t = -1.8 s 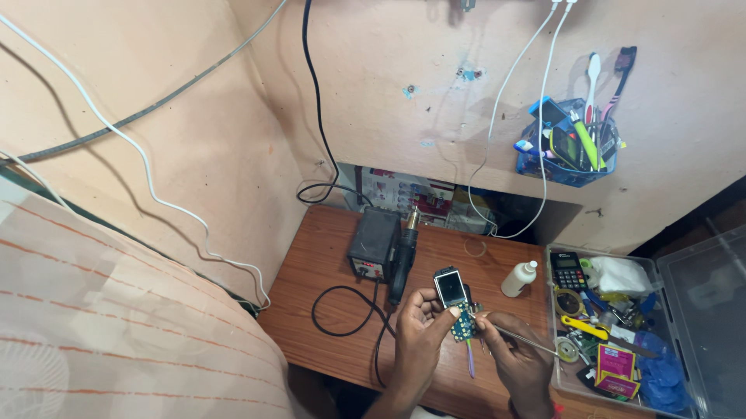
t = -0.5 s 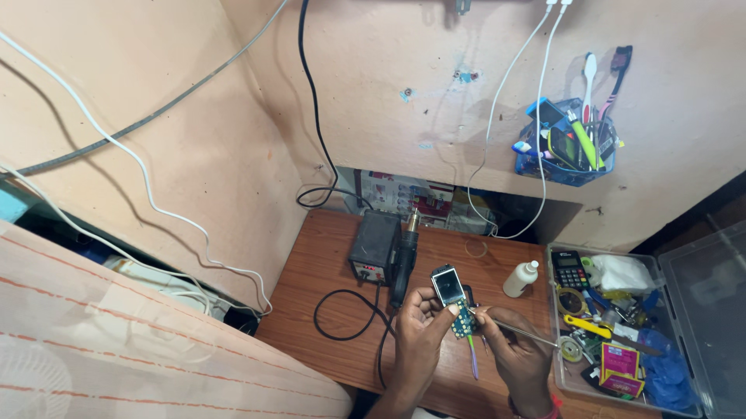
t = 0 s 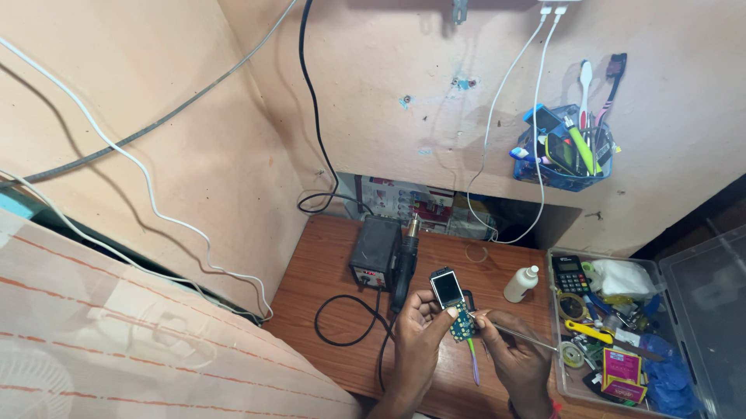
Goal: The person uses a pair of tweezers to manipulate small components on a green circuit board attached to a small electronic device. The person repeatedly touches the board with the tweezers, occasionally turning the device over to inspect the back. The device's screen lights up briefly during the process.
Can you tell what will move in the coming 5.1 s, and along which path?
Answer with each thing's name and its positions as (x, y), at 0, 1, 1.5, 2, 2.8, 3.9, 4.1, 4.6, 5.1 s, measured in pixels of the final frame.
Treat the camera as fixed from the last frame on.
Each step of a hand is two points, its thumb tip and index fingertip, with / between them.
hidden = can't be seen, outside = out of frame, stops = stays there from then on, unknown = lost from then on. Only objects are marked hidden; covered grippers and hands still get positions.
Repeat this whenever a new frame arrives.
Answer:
green phone circuit board with screen: (452, 306) (453, 305) (454, 305) (454, 304) (454, 303) (471, 308) (478, 311) (491, 316) (494, 314)
metal tweezers: (518, 334) (518, 332) (518, 332) (519, 328) (517, 328) (532, 337) (536, 342) (556, 345) (559, 344)
left hand: (453, 308)/(447, 296) (452, 307)/(446, 296) (454, 309)/(448, 296) (454, 307)/(448, 297) (455, 306)/(449, 294) (470, 309)/(467, 298) (474, 313)/(472, 302) (489, 317)/(486, 304) (491, 315)/(487, 303)
right hand: (483, 326)/(483, 315) (481, 322)/(482, 313) (483, 323)/(483, 314) (484, 320)/(484, 313) (481, 320)/(481, 314) (497, 327)/(498, 319) (502, 331)/(505, 324) (517, 329)/(518, 327) (522, 329)/(522, 327)

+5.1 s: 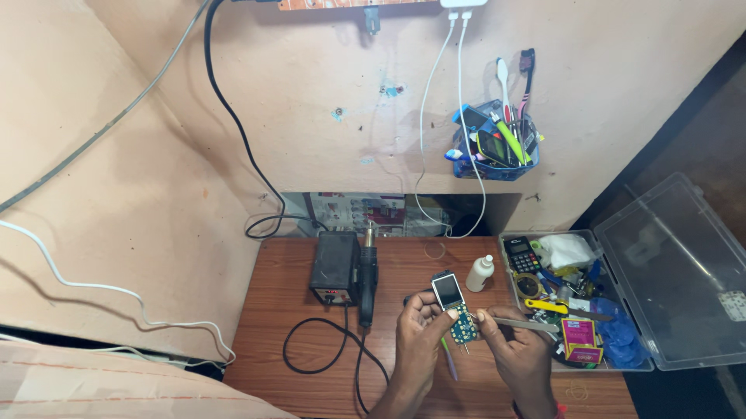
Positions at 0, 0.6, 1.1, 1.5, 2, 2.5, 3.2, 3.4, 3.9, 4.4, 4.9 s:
left hand: (451, 309)/(448, 297) (453, 308)/(449, 296) (456, 307)/(451, 296) (458, 309)/(453, 296) (459, 313)/(454, 300) (460, 310)/(453, 298) (466, 307)/(459, 293) stops
right hand: (483, 316)/(484, 314) (483, 317)/(483, 312) (483, 316)/(485, 312) (486, 318)/(488, 314) (485, 320)/(486, 316) (486, 317)/(489, 315) (491, 316)/(491, 311) (492, 314)/(492, 310) (492, 310)/(493, 308) (492, 312)/(493, 310) (494, 308)/(497, 304)

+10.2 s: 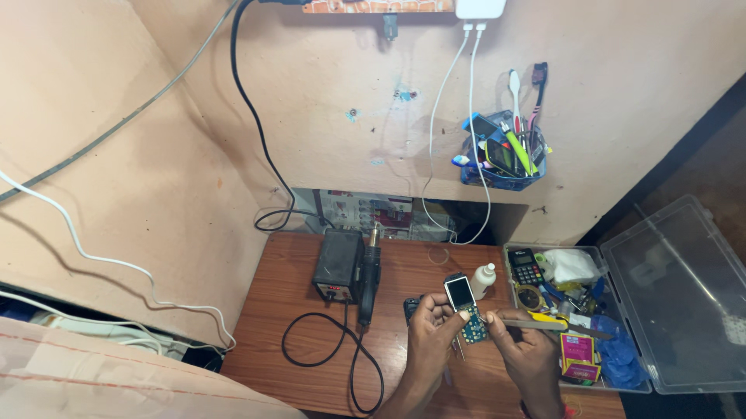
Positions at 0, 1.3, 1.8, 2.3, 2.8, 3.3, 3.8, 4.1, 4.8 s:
green phone circuit board with screen: (465, 307) (458, 318) (446, 324) (448, 325) (447, 325) (449, 326) (447, 322) (448, 319) (437, 320)
metal tweezers: (525, 324) (503, 344) (503, 347) (495, 331) (493, 331) (495, 326) (493, 326) (491, 333) (467, 332)
left hand: (465, 312)/(459, 301) (459, 326)/(455, 306) (440, 318)/(454, 302) (434, 315)/(456, 316) (433, 312)/(454, 314) (434, 312)/(458, 314) (436, 312)/(457, 309) (448, 315)/(454, 305) (446, 325)/(434, 309)
right hand: (492, 321)/(491, 318) (471, 331)/(470, 317) (473, 341)/(472, 315) (469, 354)/(455, 306) (466, 352)/(455, 307) (475, 348)/(458, 306) (467, 346)/(454, 302) (462, 344)/(457, 308) (449, 336)/(447, 321)

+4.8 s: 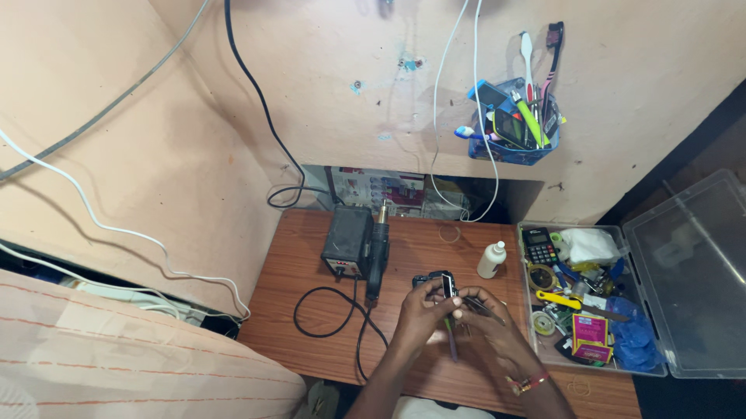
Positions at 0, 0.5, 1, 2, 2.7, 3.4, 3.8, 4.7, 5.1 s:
green phone circuit board with screen: (449, 297) (427, 301) (434, 305) (455, 316) (454, 312) stops
metal tweezers: (479, 308) (471, 311) (473, 329) (519, 343) (519, 339) stops
left hand: (457, 301)/(446, 285) (437, 310)/(415, 284) (447, 330)/(453, 314) (455, 318)/(461, 313) (453, 313)/(459, 309) stops
right hand: (460, 312)/(458, 298) (451, 308)/(456, 301) (455, 327)/(453, 312) (494, 339)/(492, 328) (485, 332)/(486, 320) (486, 326)/(487, 316) stops

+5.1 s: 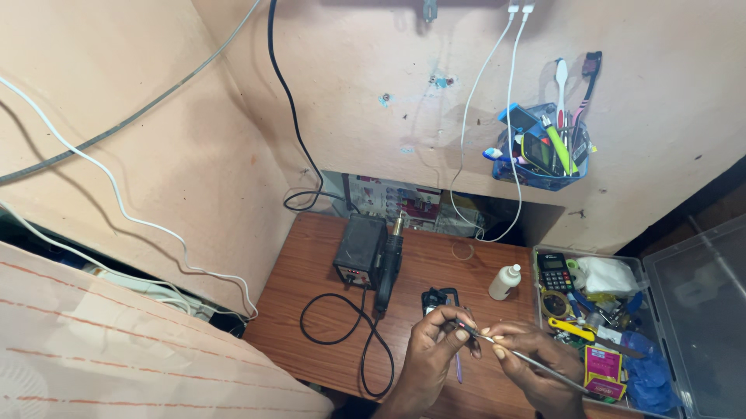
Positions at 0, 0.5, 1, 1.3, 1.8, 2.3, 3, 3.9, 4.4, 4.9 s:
green phone circuit board with screen: (467, 329) (466, 326) (461, 321) (462, 314) (463, 306) (458, 308) (451, 312) (443, 315) stops
metal tweezers: (534, 363) (532, 359) (525, 354) (526, 343) (527, 330) (523, 336) (517, 334) (507, 340) (507, 334) (507, 333)
left hand: (467, 330)/(473, 326) (466, 328)/(472, 324) (461, 323)/(465, 318) (461, 316)/(468, 312) (462, 309)/(467, 302) (456, 311)/(462, 303) (449, 313)/(454, 306) (441, 316)/(447, 310) stops
right hand: (501, 351)/(502, 340) (497, 348)/(500, 339) (491, 344)/(494, 333) (492, 335)/(493, 327) (500, 328)/(497, 319) (494, 330)/(492, 320) (485, 330)/(485, 321) (475, 332)/(475, 321) stops

